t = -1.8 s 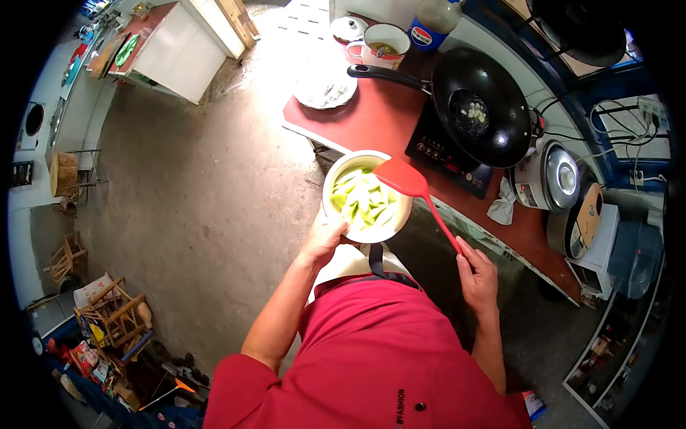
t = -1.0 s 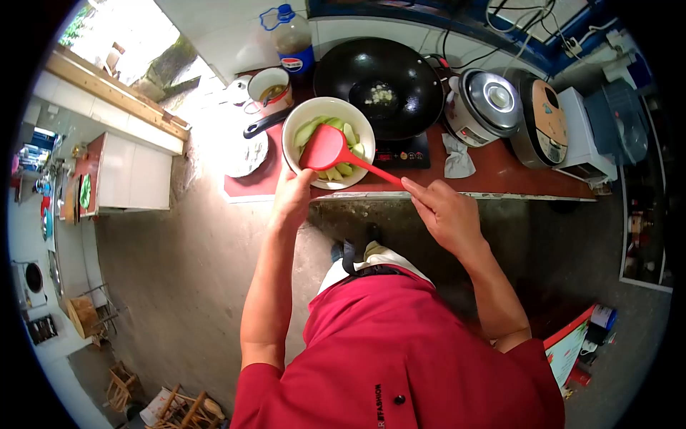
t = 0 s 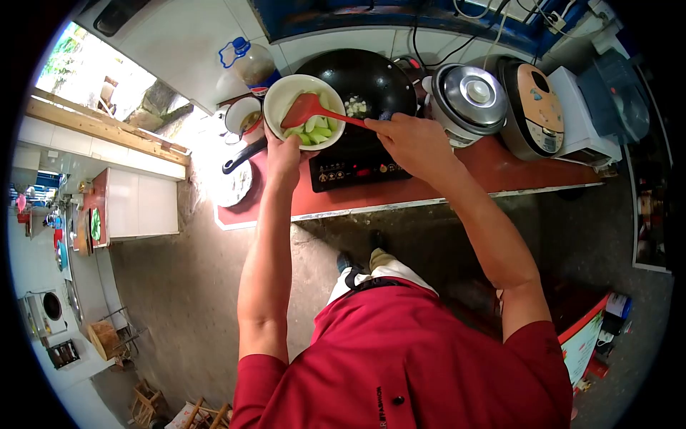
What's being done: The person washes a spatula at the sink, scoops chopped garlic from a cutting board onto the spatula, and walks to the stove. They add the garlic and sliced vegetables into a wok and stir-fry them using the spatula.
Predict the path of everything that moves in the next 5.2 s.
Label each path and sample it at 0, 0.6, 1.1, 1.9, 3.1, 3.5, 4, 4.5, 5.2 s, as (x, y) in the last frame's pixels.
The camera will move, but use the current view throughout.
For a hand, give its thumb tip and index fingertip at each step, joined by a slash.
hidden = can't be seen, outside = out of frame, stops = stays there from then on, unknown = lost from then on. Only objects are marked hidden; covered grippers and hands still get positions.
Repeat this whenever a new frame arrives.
red spatula: (320, 112) (387, 84) (405, 104) (342, 121) (315, 102) (333, 109) (359, 112) (321, 137) (313, 106)
cream enamel bowl: (304, 113) (308, 89) (291, 90) (273, 200) (275, 189) stops
sliced green vegetables: (311, 127) (360, 119) (365, 118) (327, 118) (322, 99) (325, 102) (323, 101) (310, 105) (329, 99)
left hand: (299, 139)/(282, 111) (292, 110)/(270, 80) (275, 117)/(254, 94) (272, 222)/(269, 215) (275, 311)/(277, 310) (279, 312)/(280, 311) (268, 307)/(271, 307) (263, 303)/(266, 304) (270, 307)/(273, 307)
right hand: (384, 133)/(373, 123) (429, 126)/(413, 109) (436, 150)/(426, 130) (428, 140)/(421, 127) (377, 107)/(370, 102) (376, 114)/(372, 113) (409, 108)/(406, 108) (385, 125)/(381, 123) (365, 115)/(363, 111)

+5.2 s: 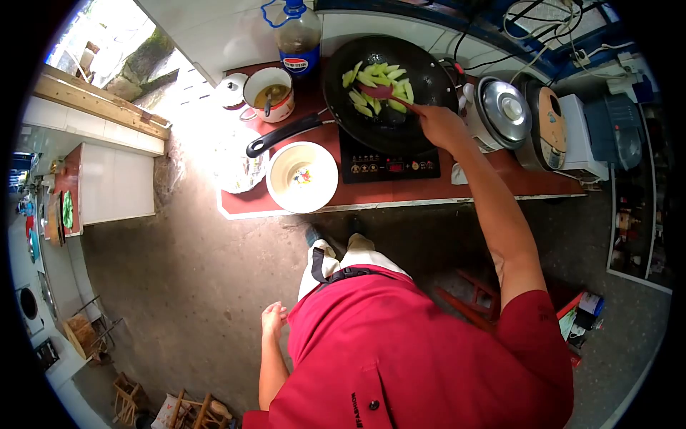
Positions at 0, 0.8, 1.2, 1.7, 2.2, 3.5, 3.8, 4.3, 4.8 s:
red spatula: (391, 98) (411, 134) (389, 82) (430, 108) (424, 95) (345, 141) (288, 211) hidden hidden
cream enamel bowl: (302, 177) (302, 177) (302, 177) (302, 177) (302, 177) (268, 257) (204, 296) (134, 328) (99, 286)
sliced green vegetables: (378, 87) (372, 89) (379, 76) (396, 102) (375, 89) (365, 96) (365, 96) hidden hidden
left hand: (278, 303)/(280, 302) (278, 308)/(279, 308) (277, 305)/(279, 304) (283, 300)/(284, 299) (282, 302)/(283, 301) (272, 282)/(268, 268) (217, 318)/(211, 304) (141, 347)/(141, 339) (189, 361)/(193, 358)
right hand: (424, 115)/(418, 109) (453, 125)/(445, 123) (423, 100)/(414, 97) (470, 120)/(460, 115) (463, 107)/(455, 102) (396, 165)/(391, 154) (225, 284)/(222, 272) (138, 317)/(142, 315) (99, 282)/(103, 283)

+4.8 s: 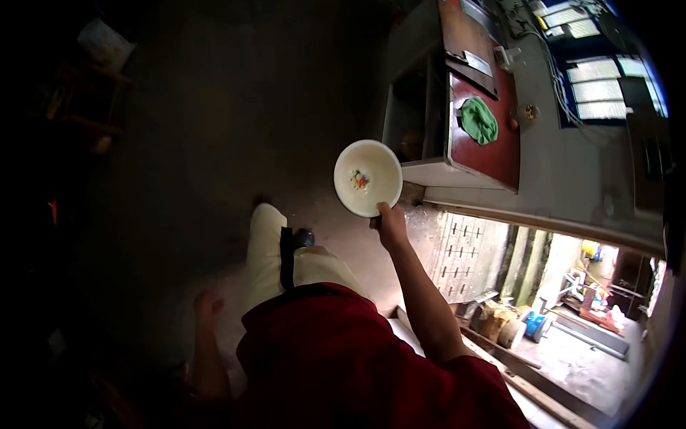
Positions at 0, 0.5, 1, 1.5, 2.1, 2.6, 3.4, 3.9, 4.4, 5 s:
cream enamel bowl: (368, 178) (417, 90) hidden hidden hidden hidden hidden hidden hidden hidden
white plate with green motif: hidden hidden hidden hidden hidden hidden (409, 105) (420, 230) (472, 263) (377, 425)
left hand: (208, 291)/(210, 289) (220, 130)/(224, 135) (280, 75)/(280, 79) (362, 56)/(361, 60) (371, 83)/(371, 86) (383, 86)/(381, 91) (387, 87)/(382, 95) (410, 207)/(408, 211) (476, 256)/(474, 255) (381, 420)/(377, 416)
right hand: (379, 205)/(373, 211) (415, 103)/(414, 106) (459, 96)/(459, 97) (460, 120)/(462, 122) (433, 150)/(435, 151) (434, 147)/(436, 147) (385, 110)/(386, 110) (281, 296)/(286, 305) (204, 337)/(204, 334) outside

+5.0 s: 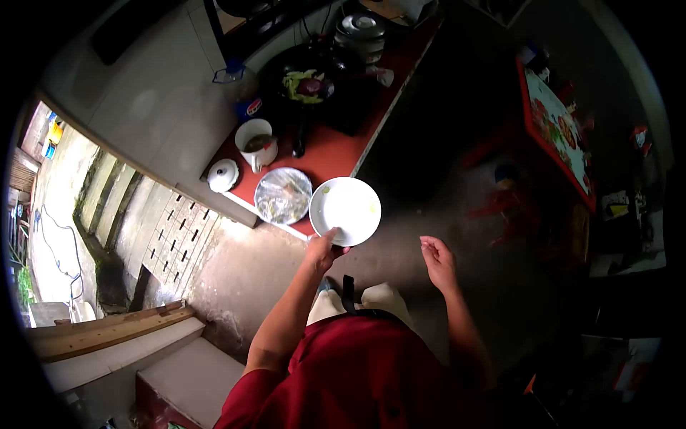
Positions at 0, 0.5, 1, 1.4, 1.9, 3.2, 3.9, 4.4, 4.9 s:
red spatula: (326, 91) (326, 91) (327, 86) (326, 89) (331, 53) (323, 78) (341, 66) (306, 70) (351, 51)
sliced green vegetables: (302, 86) (302, 86) (308, 76) (306, 75) (310, 75) (316, 81) (318, 76) (304, 74) (328, 72)
white plate with green motif: (345, 211) (343, 169) (332, 165) stops
left hand: (335, 228)/(337, 226) (341, 184)/(342, 186) (339, 178)/(336, 182) (355, 195)/(351, 199) (442, 252)/(442, 251) (448, 234)/(446, 234) (445, 238)/(444, 240) (448, 234)/(446, 236) (446, 229)/(445, 230)
right hand: (422, 247)/(423, 238) (383, 81)/(373, 62) (367, 68)/(355, 65) (355, 66)/(352, 69) (358, 27)/(356, 28) (353, 56)/(345, 59) (361, 38)/(355, 44) (334, 47)/(326, 54) (364, 27)/(359, 32)

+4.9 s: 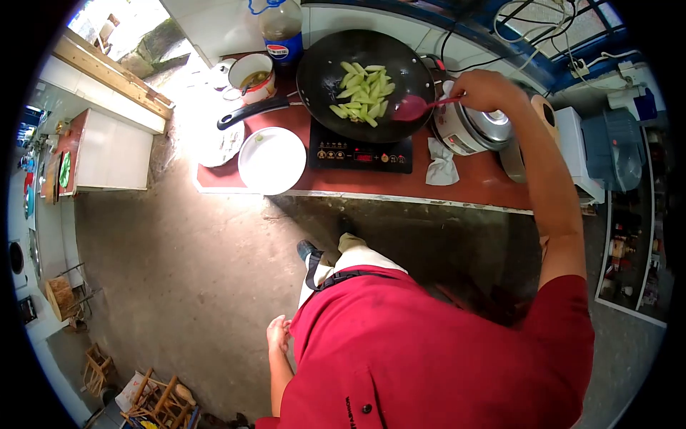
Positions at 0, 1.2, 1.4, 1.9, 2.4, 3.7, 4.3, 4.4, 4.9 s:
red spatula: (427, 105) (370, 87) (404, 96) (403, 96) (367, 86) (383, 111) stops
sliced green vegetables: (363, 92) (355, 78) (364, 94) (348, 85) (348, 77) (360, 94) stops
steel rice cooker lid: (488, 118) (488, 118) (488, 118) (488, 118) (488, 118) (518, 96) (503, 109) (498, 111) (487, 109)
left hand: (283, 316)/(285, 315) (279, 316)/(280, 316) (281, 313)/(282, 312) (280, 316)/(282, 315) (278, 310)/(278, 309) (278, 302)/(279, 301) (282, 301)/(282, 300) stops
right hand: (462, 98)/(453, 96) (404, 104)/(393, 99) (443, 89)/(429, 85) (441, 96)/(434, 93) (406, 94)/(403, 94) (525, 101)/(526, 89) (512, 106)/(514, 95) (506, 110)/(507, 98) (496, 112)/(495, 97)

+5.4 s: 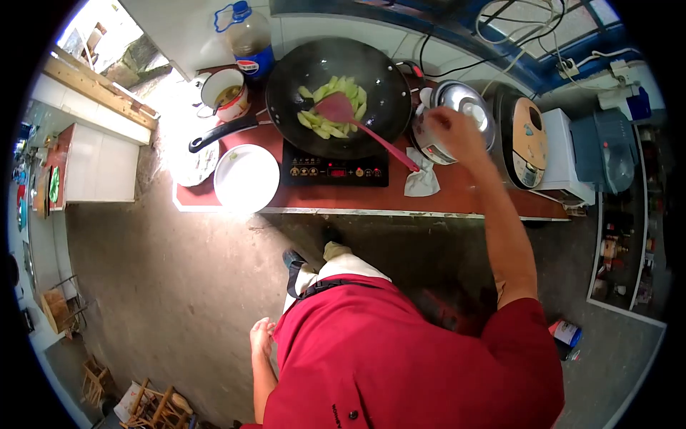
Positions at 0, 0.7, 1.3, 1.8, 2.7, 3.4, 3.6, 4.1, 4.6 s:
red spatula: (356, 122) (388, 128) (343, 126) (393, 106) (331, 88) (385, 116) (361, 108) (330, 100) (363, 106)
sliced green vegetables: (333, 107) (332, 107) (324, 94) (327, 91) (312, 87) (334, 105) (325, 100) (320, 84) (337, 96)
left hand: (266, 318)/(267, 317) (261, 319)/(262, 318) (266, 324)/(268, 323) (270, 325)/(272, 324) (264, 328)/(266, 326) (270, 315)/(271, 314) (270, 319)/(272, 318) (284, 323)/(285, 322) (274, 281)/(276, 279)
right hand: (430, 124)/(430, 117) (428, 130)/(416, 127) (378, 133)/(365, 128) (426, 108)/(418, 104) (365, 102)/(355, 99) (424, 120)/(417, 118) (396, 115)/(386, 104) (367, 114)/(358, 107) (404, 116)/(391, 107)

